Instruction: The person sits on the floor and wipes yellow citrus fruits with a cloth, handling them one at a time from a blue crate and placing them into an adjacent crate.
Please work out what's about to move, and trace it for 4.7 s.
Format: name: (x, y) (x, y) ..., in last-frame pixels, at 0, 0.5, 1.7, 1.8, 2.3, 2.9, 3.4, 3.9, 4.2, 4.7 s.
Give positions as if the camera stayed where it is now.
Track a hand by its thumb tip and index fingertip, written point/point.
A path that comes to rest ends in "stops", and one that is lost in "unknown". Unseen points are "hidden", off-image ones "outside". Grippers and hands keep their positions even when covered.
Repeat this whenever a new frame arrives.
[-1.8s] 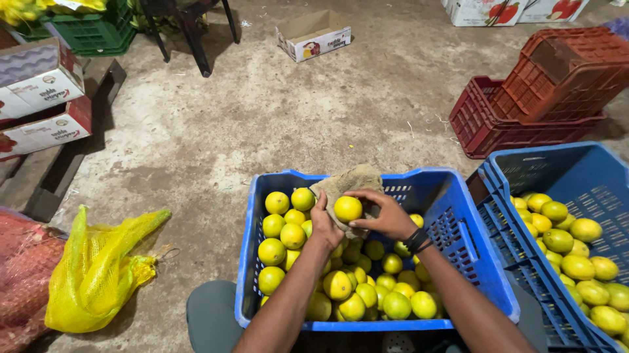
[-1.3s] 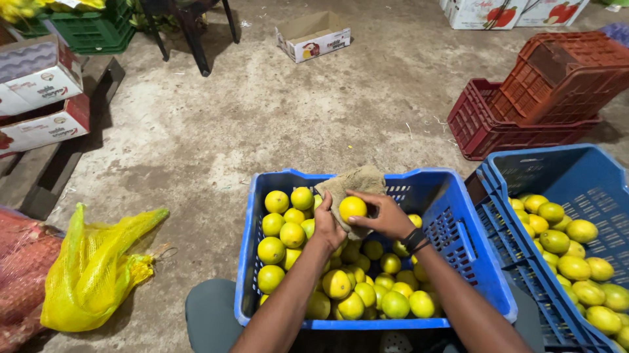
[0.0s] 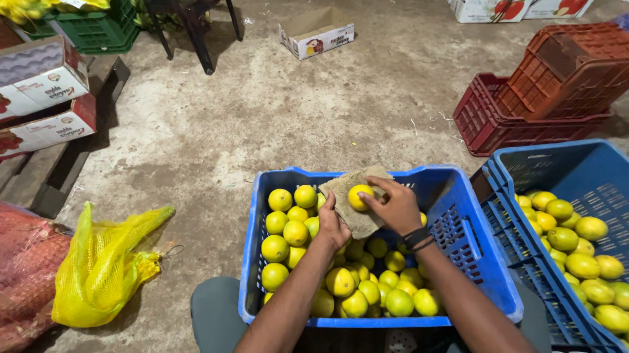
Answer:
right hand: (361, 200)/(366, 181) (362, 199)/(365, 181) (357, 209)/(366, 177) (357, 217)/(359, 186) (359, 212)/(361, 184) (357, 222)/(352, 193) (357, 213)/(360, 187) (359, 217)/(358, 189) (368, 210)/(371, 181) (365, 220)/(359, 190)

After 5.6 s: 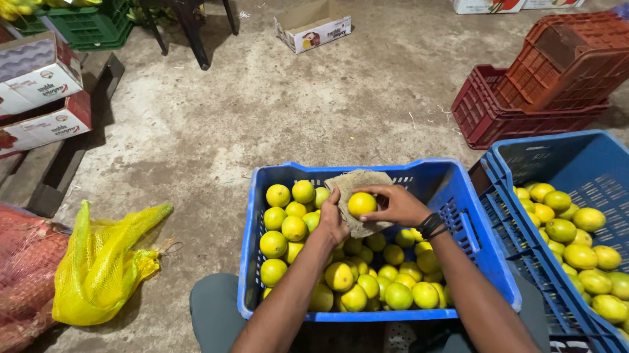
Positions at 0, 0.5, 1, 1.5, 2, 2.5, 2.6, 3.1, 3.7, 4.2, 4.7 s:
yellow citrus fruit: (362, 205) (360, 199) (368, 199) (368, 189) (371, 206) (366, 206) (364, 203) (366, 201) (547, 178) (526, 188) (526, 188)
beige wiping cloth: (357, 195) (356, 194) (358, 206) (358, 202) (363, 202) (358, 198) (356, 198) (357, 198) (369, 200) (358, 186) (360, 191)
left hand: (337, 185)/(363, 185) (335, 184)/(361, 183) (342, 190)/(367, 188) (339, 187)/(362, 183) (347, 189)/(372, 190) (339, 186)/(363, 185) (339, 185)/(362, 186) (341, 185)/(364, 184) (342, 184)/(365, 182) (323, 175)/(344, 167) (328, 176)/(350, 169)
right hand: (363, 219)/(356, 189) (363, 212)/(362, 182) (367, 214)/(362, 185) (373, 204)/(371, 172) (371, 218)/(366, 192) (367, 221)/(359, 193) (366, 218)/(360, 189) (365, 217)/(362, 186) (525, 172)/(570, 161) (366, 237)/(363, 225) (367, 243)/(356, 215)

